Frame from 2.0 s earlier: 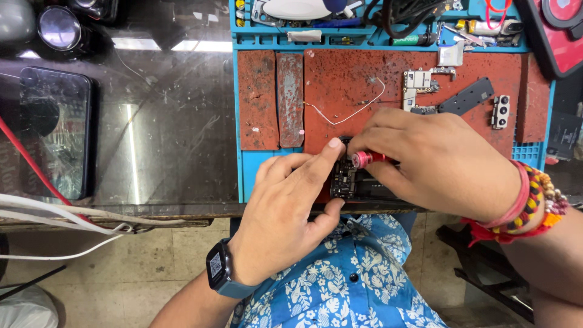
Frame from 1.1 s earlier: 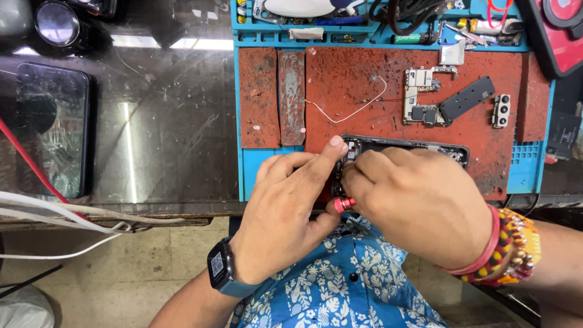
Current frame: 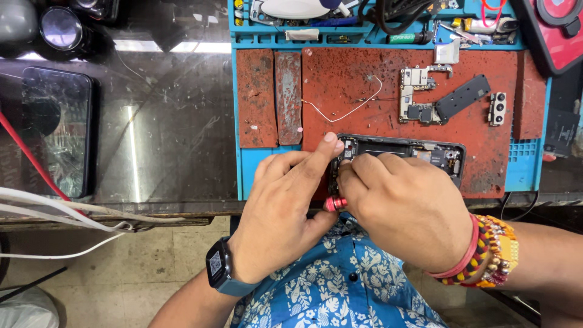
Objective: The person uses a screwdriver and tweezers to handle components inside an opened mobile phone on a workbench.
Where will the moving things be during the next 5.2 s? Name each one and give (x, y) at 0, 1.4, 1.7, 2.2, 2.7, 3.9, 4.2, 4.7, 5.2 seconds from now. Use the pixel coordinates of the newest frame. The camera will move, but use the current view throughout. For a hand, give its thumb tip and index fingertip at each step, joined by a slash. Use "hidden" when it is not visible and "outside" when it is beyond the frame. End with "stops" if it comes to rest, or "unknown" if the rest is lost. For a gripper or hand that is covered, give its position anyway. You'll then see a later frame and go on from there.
red precision screwdriver: (337, 204) (366, 181) (378, 172) (485, 140) (487, 114) (535, 101) (514, 105) (519, 109) (574, 152)
opened black phone chassis: (399, 155) (378, 176) (369, 182) (394, 171) (394, 172) (400, 171) (404, 171) stops
black flex cable with charging board: (334, 178) (339, 178) (342, 179) (432, 167) (456, 158) stops
left hand: (326, 209)/(332, 134) (333, 201)/(329, 134) (333, 203)/(328, 135) (337, 204)/(334, 141) (336, 205)/(331, 142) (338, 204)/(337, 142) (342, 204)/(341, 142) stops
right hand: (359, 197)/(353, 174) (355, 201)/(351, 157) (365, 182)/(356, 159) (448, 153)/(442, 139) (447, 125)/(450, 111) (491, 117)/(493, 92) (471, 113)/(477, 86) (491, 121)/(496, 92) (539, 133)/(546, 130)

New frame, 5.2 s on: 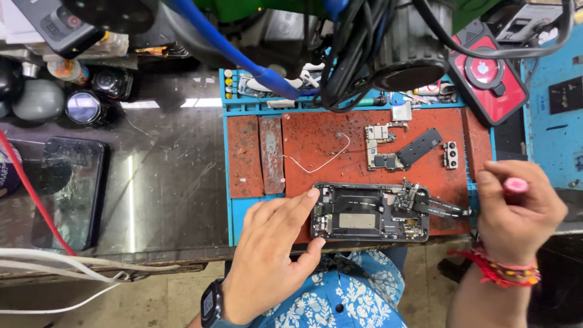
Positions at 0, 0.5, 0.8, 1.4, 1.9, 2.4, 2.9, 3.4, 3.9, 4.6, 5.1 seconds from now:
red precision screwdriver: (514, 188) (479, 187) (508, 218) (394, 170) (362, 155) (501, 169) (387, 242) (377, 236) (375, 235) (374, 270) (367, 273)
left hand: (319, 243)/(312, 190) (319, 242)/(316, 208) (318, 242)/(316, 210) (318, 244)/(298, 183) (315, 245)/(295, 184) (314, 248)/(305, 191) (315, 249)/(313, 236) (315, 251)/(318, 231) (316, 250)/(318, 234) (314, 248)/(317, 228) (313, 251)/(319, 234)
right hand: (484, 172)/(489, 170) (464, 173)/(471, 173) (469, 185)/(480, 181) (386, 175)/(374, 159) (362, 159)/(359, 147) (447, 173)/(449, 158) (371, 250)/(376, 235) (369, 245)/(369, 230) (366, 243)/(367, 229) (380, 245)/(360, 227) (377, 242)/(354, 229)

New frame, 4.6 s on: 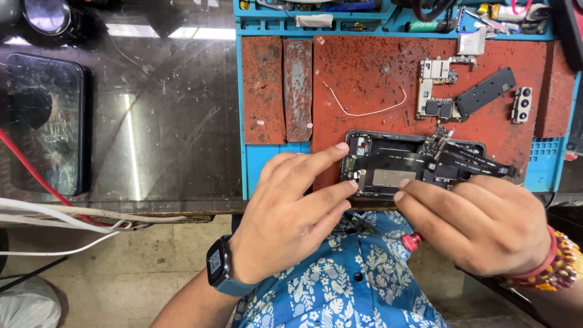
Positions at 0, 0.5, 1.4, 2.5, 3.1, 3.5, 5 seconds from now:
red precision screwdriver: (413, 241) (402, 241) (411, 231) (398, 243) (401, 237) (400, 238) (401, 244)
right hand: (423, 212)/(403, 190) (418, 208)/(393, 192) (394, 218)/(394, 191) (416, 210)/(398, 195) (420, 209)/(392, 190) (418, 209)/(391, 192) (417, 224)/(386, 205)

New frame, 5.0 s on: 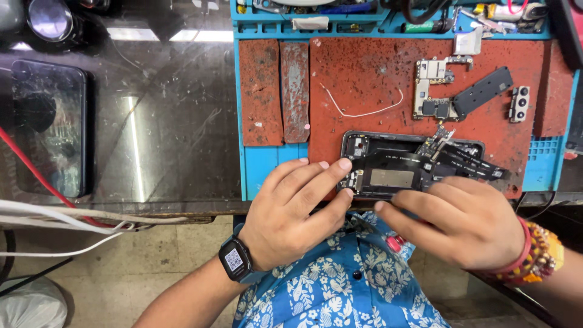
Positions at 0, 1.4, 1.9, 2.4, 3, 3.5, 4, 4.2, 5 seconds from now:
red precision screwdriver: (396, 242) (500, 242) (424, 234) (413, 240) (411, 255) (400, 231) (401, 229) (412, 225) (434, 224)
opened black phone chassis: (412, 169) (402, 144) stops
right hand: (412, 223)/(381, 204) (548, 268)/(479, 221) (391, 220)/(413, 225) (381, 225)/(402, 231) (385, 218)/(381, 221) (386, 207)/(366, 192) (387, 207)/(370, 189) (396, 204)/(383, 185) (397, 201)/(410, 177)

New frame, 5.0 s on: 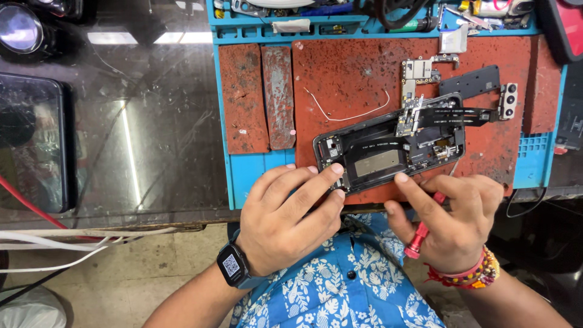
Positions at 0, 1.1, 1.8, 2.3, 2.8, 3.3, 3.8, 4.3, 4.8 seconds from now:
red precision screwdriver: (426, 223) (452, 232) (421, 240) (418, 217) (418, 209) (421, 209) (428, 213) (431, 210) (531, 211)
left hand: (333, 207)/(338, 196) (327, 211)/(330, 201) (329, 208)/(325, 199) (330, 209)/(329, 197) (330, 208)/(328, 197) (331, 208)/(328, 199) (329, 212)/(335, 198) (329, 213)/(333, 199) (324, 205)/(328, 189)
right hand: (389, 201)/(402, 176) (432, 196)/(430, 199) (377, 224)/(390, 220) (367, 208)/(387, 202) (368, 206)/(383, 201) (369, 205)/(385, 199) (375, 204)/(390, 200) (381, 202)/(396, 200) (556, 192)/(542, 170)

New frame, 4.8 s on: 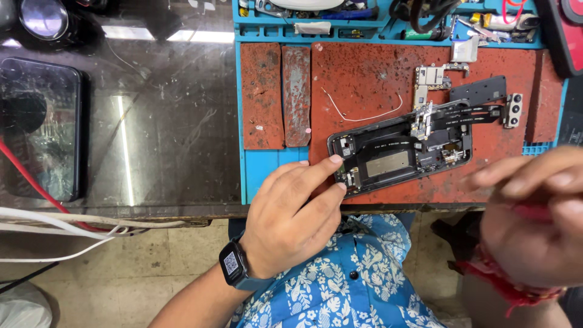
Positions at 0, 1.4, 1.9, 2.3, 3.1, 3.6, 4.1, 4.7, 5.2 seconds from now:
red precision screwdriver: (533, 212) (531, 143) (386, 199) (387, 192) (379, 188) (377, 185) (378, 193) (373, 190) (411, 200)
black flex cable with charging board: (451, 117) (450, 125) (353, 179) (352, 178) (349, 175) (349, 170) (349, 172) (348, 172) (368, 173)
right hand: (556, 195)/(544, 174) (495, 126)/(494, 118) (377, 195)/(367, 170) (381, 194)/(371, 171) (375, 190)/(363, 169) (373, 185)/(362, 162) (383, 189)/(361, 163) (376, 186)/(358, 162) (394, 181)/(389, 161)

